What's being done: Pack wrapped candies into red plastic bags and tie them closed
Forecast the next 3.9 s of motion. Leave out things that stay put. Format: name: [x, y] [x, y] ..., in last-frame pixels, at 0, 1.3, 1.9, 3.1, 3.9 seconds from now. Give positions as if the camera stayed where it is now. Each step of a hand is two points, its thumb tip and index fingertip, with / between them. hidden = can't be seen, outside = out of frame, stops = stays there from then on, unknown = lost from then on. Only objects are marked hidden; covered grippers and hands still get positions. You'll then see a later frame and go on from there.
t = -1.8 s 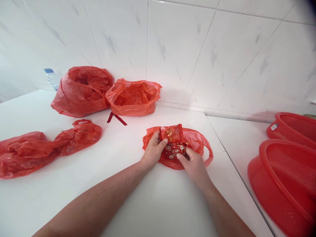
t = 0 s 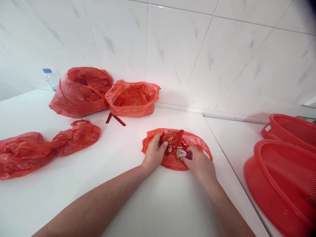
red plastic bag of candies: [177, 150] [177, 150] [177, 150] [177, 150] [186, 148]
red and gold candy packet: [172, 138] [170, 137] [179, 144] [171, 143] hidden
left hand: [167, 142]/[168, 141] [167, 140]/[167, 138] [175, 146]/[177, 140] [157, 147]/[169, 134] [152, 120]/[150, 120]
right hand: [182, 156]/[186, 154] [185, 158]/[177, 156] [188, 149]/[188, 157] [201, 145]/[205, 138] [244, 144]/[240, 142]

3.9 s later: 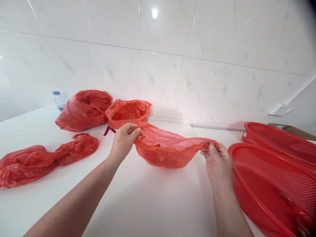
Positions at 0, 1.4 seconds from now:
red plastic bag of candies: [169, 150] [172, 177]
left hand: [142, 129]/[140, 130] [167, 154]/[168, 157]
right hand: [210, 145]/[209, 144] [184, 148]/[175, 158]

